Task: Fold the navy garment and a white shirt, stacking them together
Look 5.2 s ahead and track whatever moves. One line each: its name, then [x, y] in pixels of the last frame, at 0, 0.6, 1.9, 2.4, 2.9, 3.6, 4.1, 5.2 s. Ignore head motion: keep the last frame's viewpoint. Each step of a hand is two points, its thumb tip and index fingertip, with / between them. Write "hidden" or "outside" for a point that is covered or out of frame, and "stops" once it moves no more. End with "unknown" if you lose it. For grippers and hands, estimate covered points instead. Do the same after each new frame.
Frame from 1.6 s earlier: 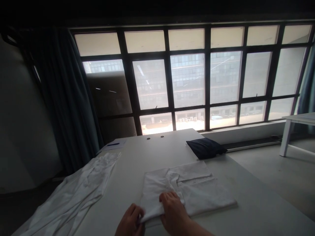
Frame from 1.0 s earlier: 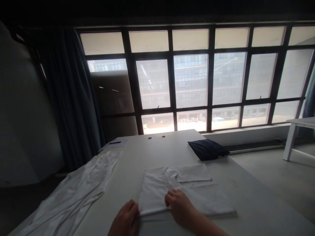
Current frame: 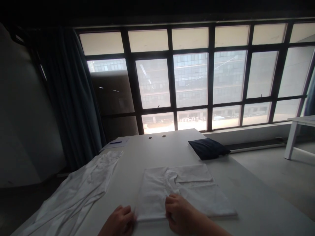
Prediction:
white shirt: [182, 190] [182, 190] [182, 198] [191, 208] [189, 213] [186, 214] [187, 214] [183, 209]
right hand: [171, 220]/[168, 221] [177, 219]/[169, 211] [165, 234]/[166, 228] [161, 223]/[157, 201] [173, 187]/[170, 188] [170, 201]/[164, 197] [170, 204]/[164, 196] [172, 207]/[166, 194]

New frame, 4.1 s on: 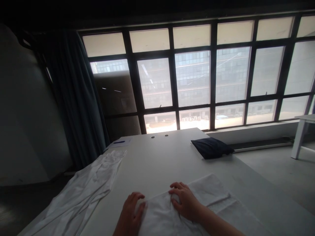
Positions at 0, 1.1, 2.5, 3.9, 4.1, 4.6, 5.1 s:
white shirt: [192, 212] [188, 207] [174, 196] [181, 200] [182, 201] [183, 198] [185, 199]
right hand: [174, 202]/[168, 195] [177, 206]/[171, 193] [174, 230]/[166, 219] outside/[169, 194] [171, 202]/[167, 185] [168, 221]/[160, 202] [169, 214]/[160, 200]

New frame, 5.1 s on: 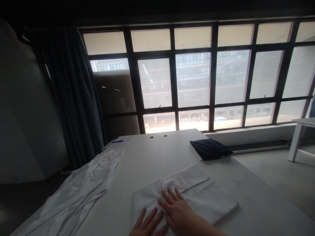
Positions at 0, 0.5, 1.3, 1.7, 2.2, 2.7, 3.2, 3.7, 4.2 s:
white shirt: [183, 200] [196, 199] [197, 199] [197, 200] [196, 201] [193, 200] [192, 201] [165, 201] [166, 202]
left hand: outside/[165, 223] [144, 213]/[141, 218] [141, 220]/[148, 221] [139, 221]/[149, 219] [135, 222]/[146, 218] unknown
right hand: [166, 215]/[158, 201] [172, 196]/[170, 184] [172, 196]/[170, 183] [172, 195]/[170, 183] [167, 204]/[169, 185] [160, 232]/[156, 203] [159, 232]/[155, 205] [199, 181]/[198, 173] [191, 178]/[194, 173]

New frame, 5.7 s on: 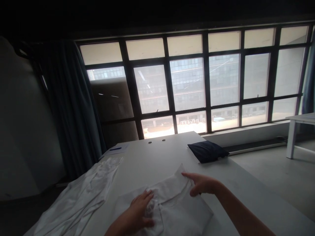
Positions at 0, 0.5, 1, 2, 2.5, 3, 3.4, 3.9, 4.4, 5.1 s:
white shirt: [163, 205] [169, 200] [182, 195] [173, 203] [172, 204] [172, 210] [174, 210] [167, 212] [165, 212] [163, 213]
left hand: [151, 228]/[153, 195] outside/[164, 187] [186, 230]/[178, 184] [150, 189]/[151, 189] [149, 186]/[152, 195] [155, 190]/[154, 197] [154, 192]/[154, 197] [152, 187]/[153, 195] [150, 187]/[150, 194] [147, 189]/[149, 189]
right hand: [193, 197]/[183, 173] [190, 183]/[180, 163] [199, 172]/[189, 156] [181, 186]/[176, 160] [164, 228]/[153, 192] [168, 203]/[161, 192] [182, 186]/[181, 178] [180, 184]/[181, 188] [180, 186]/[179, 187] [165, 207]/[165, 190]

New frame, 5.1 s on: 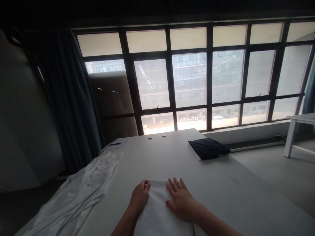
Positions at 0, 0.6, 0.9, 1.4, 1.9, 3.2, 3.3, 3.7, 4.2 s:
white shirt: [163, 208] [163, 208] [163, 207] [163, 200] [147, 189] [154, 186] [155, 184] [155, 186] [157, 189]
left hand: [148, 184]/[149, 184] [148, 181]/[148, 185] [150, 182]/[152, 181] [158, 189]/[152, 179] [158, 195]/[160, 193] [162, 208]/[170, 205] [160, 208]/[167, 207] [162, 213]/[166, 216] [163, 227]/[169, 223]
right hand: [167, 202]/[166, 185] [164, 207]/[165, 185] [164, 203]/[165, 185] [181, 178]/[182, 169] [175, 187]/[173, 183] [185, 182]/[181, 181] [186, 182]/[180, 181] [183, 183]/[176, 184] [181, 185]/[175, 183]

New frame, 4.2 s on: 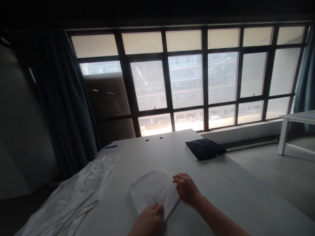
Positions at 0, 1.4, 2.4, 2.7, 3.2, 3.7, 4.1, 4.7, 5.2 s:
white shirt: [154, 192] [171, 194] [167, 188] [167, 186] [159, 180] [165, 201] [172, 208] [171, 208] [168, 208]
left hand: [160, 232]/[166, 227] [157, 206]/[158, 191] [164, 222]/[163, 201] [160, 217]/[163, 196] [140, 186]/[142, 188] [135, 174]/[136, 183] [149, 189]/[147, 192] [148, 188]/[146, 187] [144, 186]/[142, 185]
right hand: [178, 187]/[171, 186] [166, 202]/[163, 193] [170, 214]/[171, 205] [172, 208]/[171, 203] [179, 184]/[177, 182] [181, 164]/[181, 170] [182, 177]/[183, 180] [183, 177]/[184, 180] [183, 178]/[185, 185]

